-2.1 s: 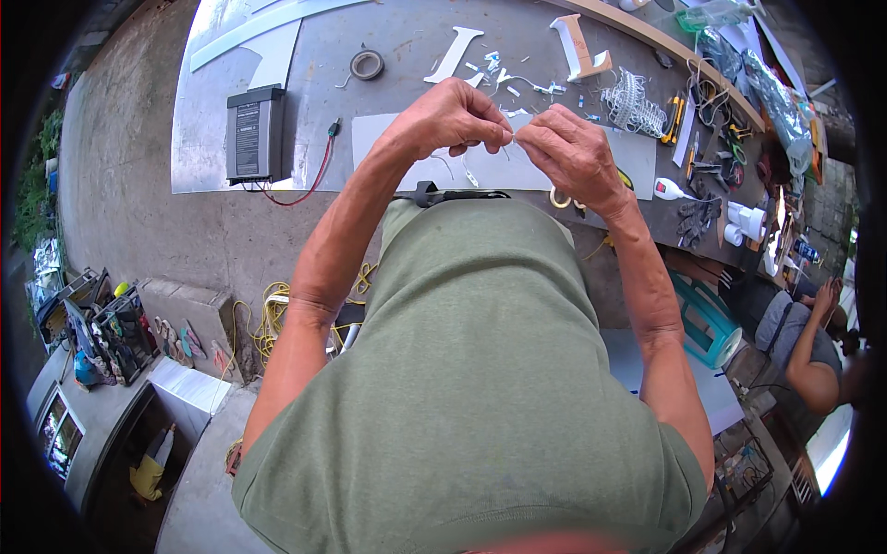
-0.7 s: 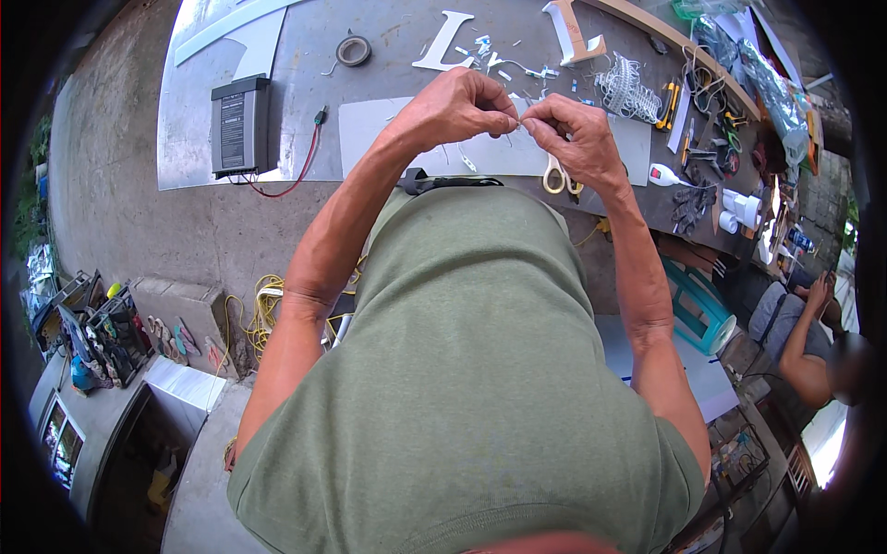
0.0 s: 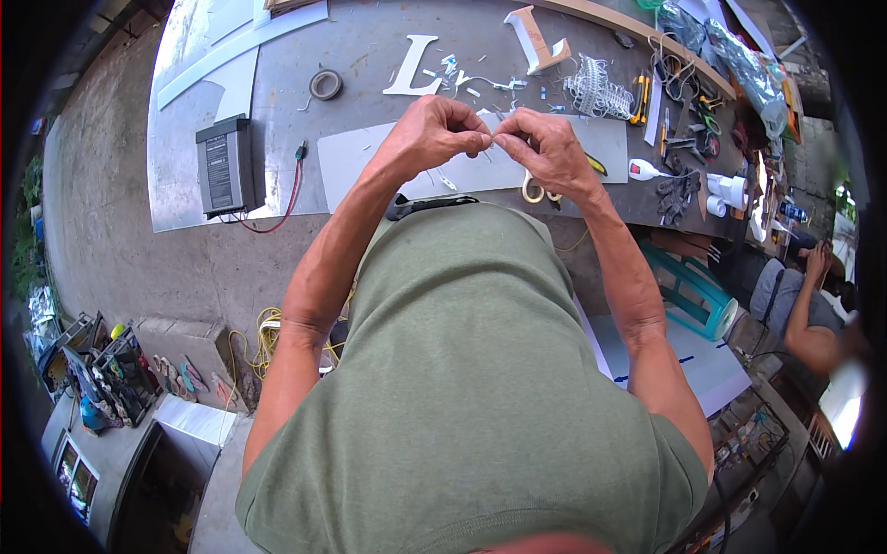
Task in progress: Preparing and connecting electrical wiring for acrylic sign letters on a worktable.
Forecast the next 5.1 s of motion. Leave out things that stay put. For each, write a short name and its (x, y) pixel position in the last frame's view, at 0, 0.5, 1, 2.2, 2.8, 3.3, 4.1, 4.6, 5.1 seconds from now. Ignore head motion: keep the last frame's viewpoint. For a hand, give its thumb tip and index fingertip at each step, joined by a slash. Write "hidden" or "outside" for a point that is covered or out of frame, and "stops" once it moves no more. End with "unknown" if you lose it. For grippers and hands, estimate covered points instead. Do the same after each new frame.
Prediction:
white wire with small LED modules: (488, 143) (505, 129) (497, 144) (488, 166) (488, 171) (493, 172) stops
left hand: (489, 143)/(483, 142) (517, 140)/(514, 124) (501, 132)/(500, 137) (488, 156)/(488, 160) (489, 161)/(486, 165) (493, 168)/(488, 168) (488, 156)/(489, 161) (492, 164)/(490, 167) (489, 165)/(490, 166)
right hand: (499, 142)/(504, 138) (513, 138)/(521, 129) (517, 140)/(528, 137) (503, 156)/(505, 155) (499, 158)/(500, 160) (499, 160)/(503, 161) (508, 157)/(503, 151) (503, 160)/(499, 162) (504, 162)/(502, 160)

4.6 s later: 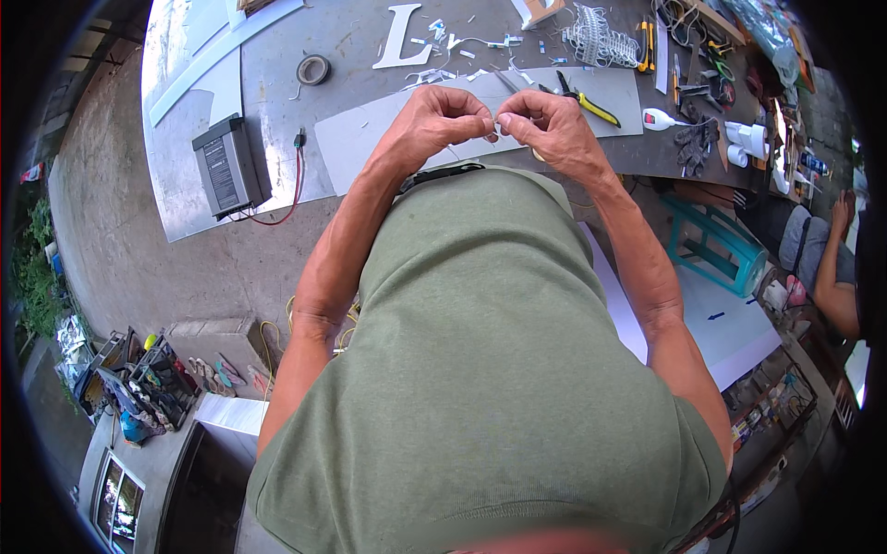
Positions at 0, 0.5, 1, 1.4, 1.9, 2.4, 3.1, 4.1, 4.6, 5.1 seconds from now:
right hand: (502, 119)/(499, 121) (504, 120)/(502, 119) (502, 120)/(504, 120) (500, 118)/(503, 120) (507, 117)/(506, 101) (506, 128)/(504, 119) (510, 126)/(505, 129) (497, 128)/(502, 126) (503, 132)/(497, 113) (502, 130)/(503, 124)

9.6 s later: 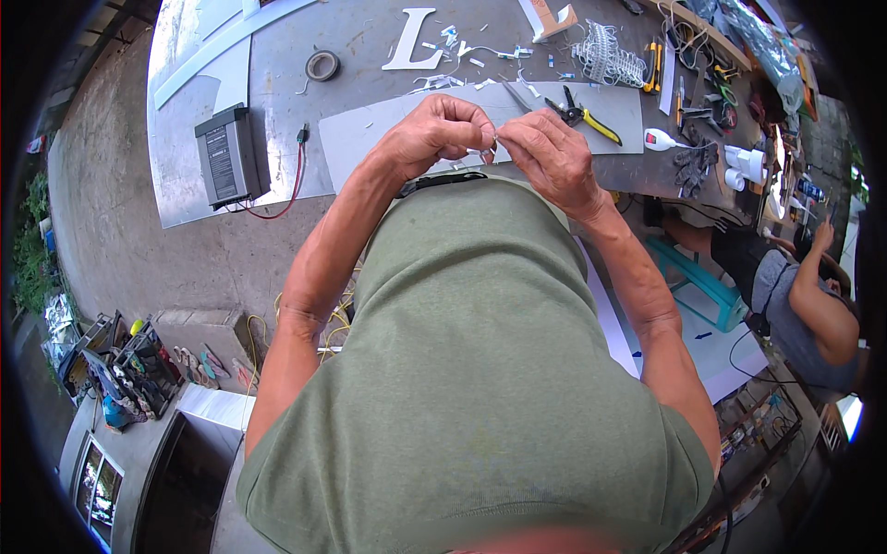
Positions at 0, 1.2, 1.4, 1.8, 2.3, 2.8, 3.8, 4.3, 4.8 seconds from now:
white wire with small LED modules: (495, 143) (496, 143) (498, 143) (496, 140) (495, 141) (500, 130) (485, 133) (482, 134) (477, 135)
left hand: (486, 142)/(489, 141) (489, 142)/(491, 143) (489, 146)/(492, 145) (491, 141)/(490, 141) (489, 137)/(491, 136) (496, 128)/(494, 130) (479, 124)/(480, 133) (478, 135)/(472, 137) (474, 133)/(474, 125)
right hand: (507, 144)/(505, 132) (508, 142)/(506, 131) (508, 142)/(506, 134) (507, 140)/(504, 130) (504, 144)/(502, 131) (531, 115)/(519, 105) (498, 137)/(500, 124) (492, 141)/(489, 123) (492, 139)/(492, 133)

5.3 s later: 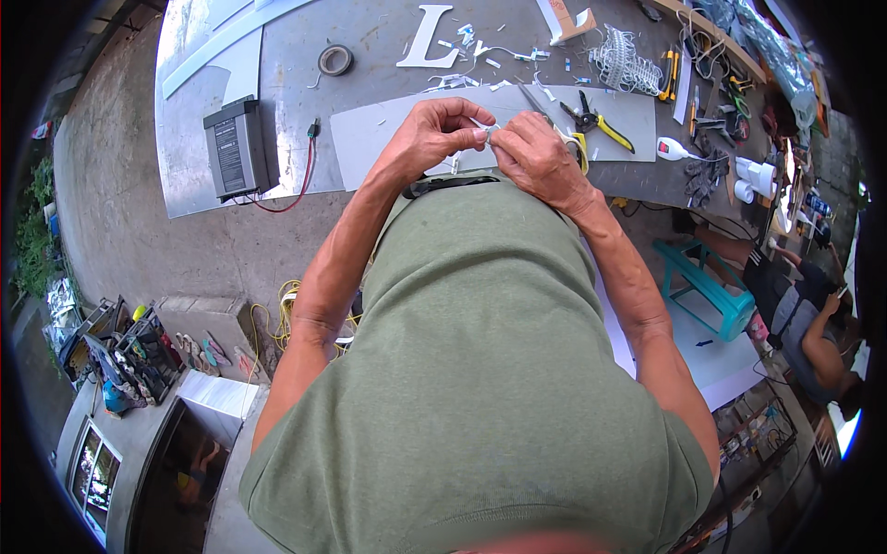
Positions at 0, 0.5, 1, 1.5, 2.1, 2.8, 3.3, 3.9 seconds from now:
white wire with small LED modules: (488, 136) (472, 128) (457, 112) (483, 111) stops
roll of black electrical tape: (335, 60) (335, 60) (335, 60) (405, 63) (445, 109) (427, 133) (415, 177) (435, 195)
left hand: (488, 135)/(491, 122) (477, 126)/(478, 113) (363, 67)/(317, 53) (405, 91)/(405, 53) (446, 144)/(454, 92) (447, 148)/(438, 126) (434, 199)/(440, 158) (458, 181)/(465, 137)
right hand: (499, 150)/(498, 142) (492, 133)/(491, 126) (474, 129)/(473, 108) (517, 71)/(507, 60) (470, 89)/(469, 93) (477, 126)/(487, 125) (478, 114)/(480, 120) (501, 89)/(498, 112)

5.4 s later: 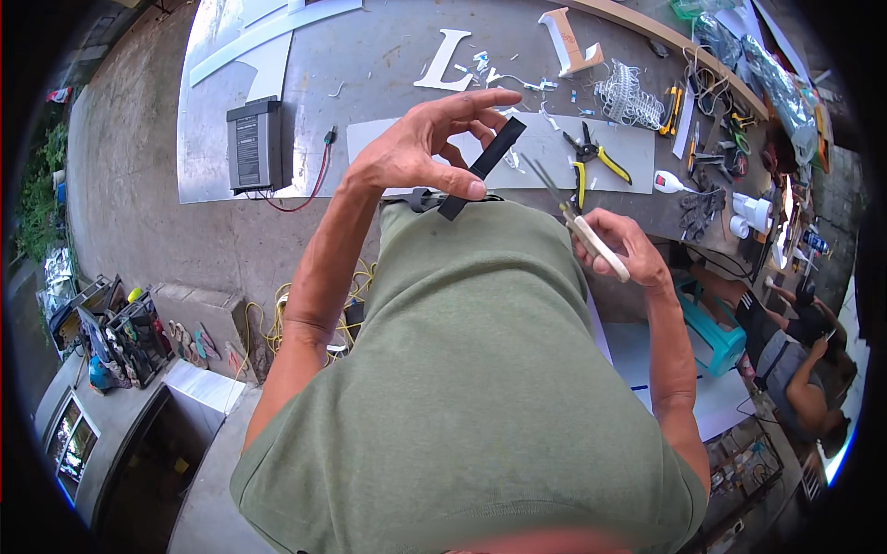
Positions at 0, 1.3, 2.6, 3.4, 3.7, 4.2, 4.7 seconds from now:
white wire with small LED modules: (513, 157) (513, 157) (513, 157) (513, 157) (513, 157) (511, 110) (524, 85)
roll of black electrical tape: (455, 202) (471, 209) (442, 125) hidden hidden hidden (440, 153)
cream-handled scissors: (568, 215) (554, 202) (595, 135) stops
short piece of black tape: hidden hidden hidden (506, 139) (513, 154) (489, 152) (501, 137)
left hand: (484, 196)/(512, 98) (504, 204)/(531, 110) (434, 99)/(440, 86) (456, 127)/(444, 111) (463, 128)/(465, 111) (474, 127)/(470, 121) (491, 125)/(486, 124)
right hand: (591, 267)/(579, 238) (567, 245)/(564, 223) (544, 142)/(551, 121) (515, 148)/(517, 145) (521, 157)/(521, 155) (500, 151)/(499, 146) (510, 136)/(511, 132)

